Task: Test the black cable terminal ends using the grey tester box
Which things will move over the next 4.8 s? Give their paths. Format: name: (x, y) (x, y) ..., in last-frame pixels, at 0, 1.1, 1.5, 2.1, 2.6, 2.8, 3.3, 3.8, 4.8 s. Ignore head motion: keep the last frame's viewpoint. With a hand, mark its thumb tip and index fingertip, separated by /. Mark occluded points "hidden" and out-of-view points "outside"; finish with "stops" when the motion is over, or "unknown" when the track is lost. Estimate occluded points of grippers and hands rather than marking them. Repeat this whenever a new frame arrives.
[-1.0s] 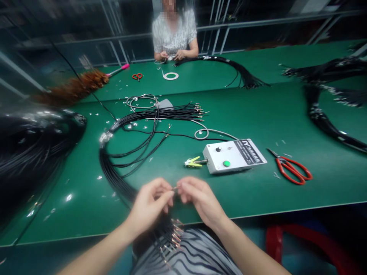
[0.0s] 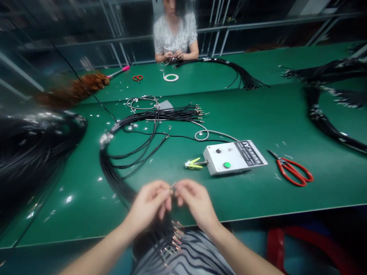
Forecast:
black cable with terminal ends: (171, 189) (170, 188) (171, 191) (140, 189) (144, 186) (144, 185) (146, 178) (148, 175) (147, 181)
left hand: (173, 188)/(172, 196) (173, 187)/(172, 195) (173, 188)/(172, 198) (179, 184)/(179, 186) (180, 180)/(182, 185) (181, 180)/(184, 186) (181, 166)/(184, 171) (183, 164)/(184, 170) (180, 166)/(182, 171)
right hand: (175, 185)/(175, 189) (175, 185)/(173, 184) (172, 186)/(171, 189) (180, 185)/(181, 192) (189, 183)/(189, 177) (185, 181)/(188, 184) (196, 165)/(194, 160) (198, 161)/(196, 164) (231, 178)/(228, 177)

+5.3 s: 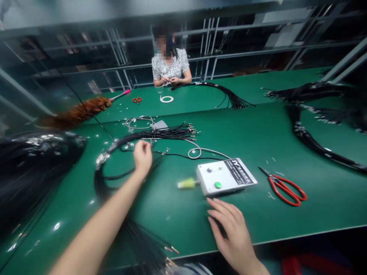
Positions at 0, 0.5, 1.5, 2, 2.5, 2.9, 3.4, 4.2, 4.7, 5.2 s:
black cable with terminal ends: (150, 153) (152, 174) stops
black cable with terminal ends: hidden hidden (161, 221) (161, 216) (159, 214) (159, 213) (161, 216) (138, 207) (136, 208) (137, 202)
left hand: (149, 147)/(151, 149) (164, 201)/(166, 203) (164, 217)/(166, 220) (164, 214)/(165, 211) (161, 212)/(167, 209) (160, 206)/(160, 209) (167, 210)/(164, 219) (174, 201)/(178, 211) (174, 197)/(175, 205) (174, 185)/(174, 191)
right hand: (214, 219)/(208, 212) (211, 219)/(205, 214) (164, 221)/(168, 217) (164, 215)/(166, 213) (161, 211)/(164, 219) (168, 210)/(167, 217) (168, 213)/(170, 218) (180, 203)/(184, 209) (177, 198)/(179, 202) (189, 184)/(188, 182)

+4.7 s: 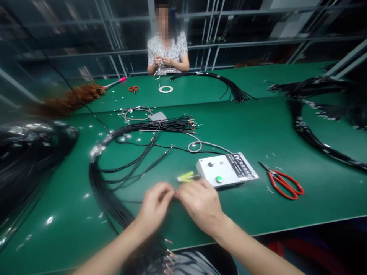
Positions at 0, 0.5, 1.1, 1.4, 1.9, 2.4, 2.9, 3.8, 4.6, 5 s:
black cable with terminal ends: (135, 202) (136, 196) (139, 193) (140, 192) (140, 194) (134, 185) (120, 149) hidden hidden hidden
black cable with terminal ends: hidden hidden hidden hidden hidden hidden hidden (161, 235) (170, 203) (170, 204)
left hand: (175, 191)/(175, 199) (174, 179)/(174, 185) (176, 177)/(176, 182) (176, 177)/(176, 182) (176, 178)/(176, 183) (166, 184)/(166, 180) (131, 144)/(132, 146) (160, 230)/(164, 233) (172, 202)/(173, 203) (173, 201)/(173, 203)
right hand: (178, 192)/(179, 196) (190, 177)/(189, 176) (191, 175)/(191, 179) (191, 176)/(189, 176) (230, 196)/(223, 197) (224, 204)/(217, 202) (211, 213)/(203, 209) (194, 225)/(186, 220) (179, 195)/(180, 198) (182, 194)/(178, 194)

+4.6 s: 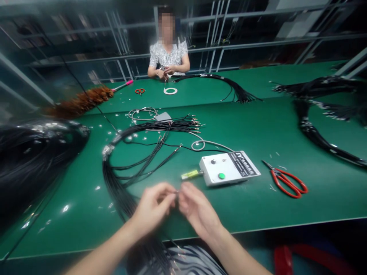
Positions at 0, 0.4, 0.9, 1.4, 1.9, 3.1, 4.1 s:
black cable with terminal ends: (174, 195) (174, 196) (140, 201) (140, 200) (142, 200) (145, 191) (145, 192)
left hand: (176, 194)/(177, 195) (176, 194)/(176, 195) (175, 194)/(175, 196) (179, 189)/(179, 193) (177, 191)/(178, 200) (179, 174)/(179, 180) (180, 174)/(180, 181)
right hand: (182, 187)/(183, 191) (185, 187)/(181, 188) (176, 191)/(177, 196) (178, 191)/(179, 199) (187, 195)/(185, 190) (194, 171)/(194, 175) (224, 179)/(219, 172)

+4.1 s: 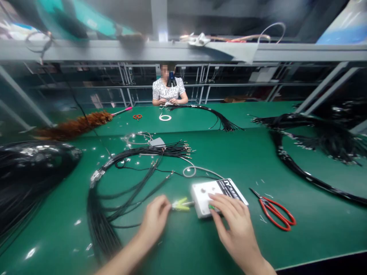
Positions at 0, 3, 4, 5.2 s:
black cable with terminal ends: hidden (140, 258) (135, 229) (134, 231)
left hand: (169, 204)/(169, 212) (143, 261)/(144, 258) (176, 237)/(181, 246) (178, 233)/(176, 238)
right hand: (212, 210)/(207, 202) (202, 243)/(197, 235) (188, 234)/(184, 239) (180, 232)/(178, 233)

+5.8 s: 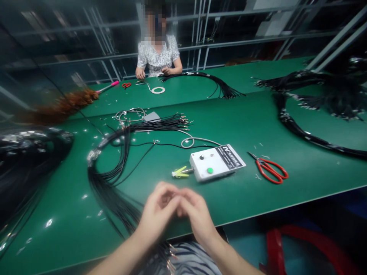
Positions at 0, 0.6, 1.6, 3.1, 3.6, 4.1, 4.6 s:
left hand: (181, 195)/(179, 194) (175, 189)/(172, 193) (181, 205)/(179, 197) (165, 177)/(165, 181) (168, 173)/(169, 177) stops
right hand: (175, 194)/(175, 200) (182, 192)/(179, 191) (176, 202)/(175, 208) (182, 175)/(181, 170) (184, 168)/(185, 173) (184, 169)/(184, 172) (185, 173)/(182, 167)

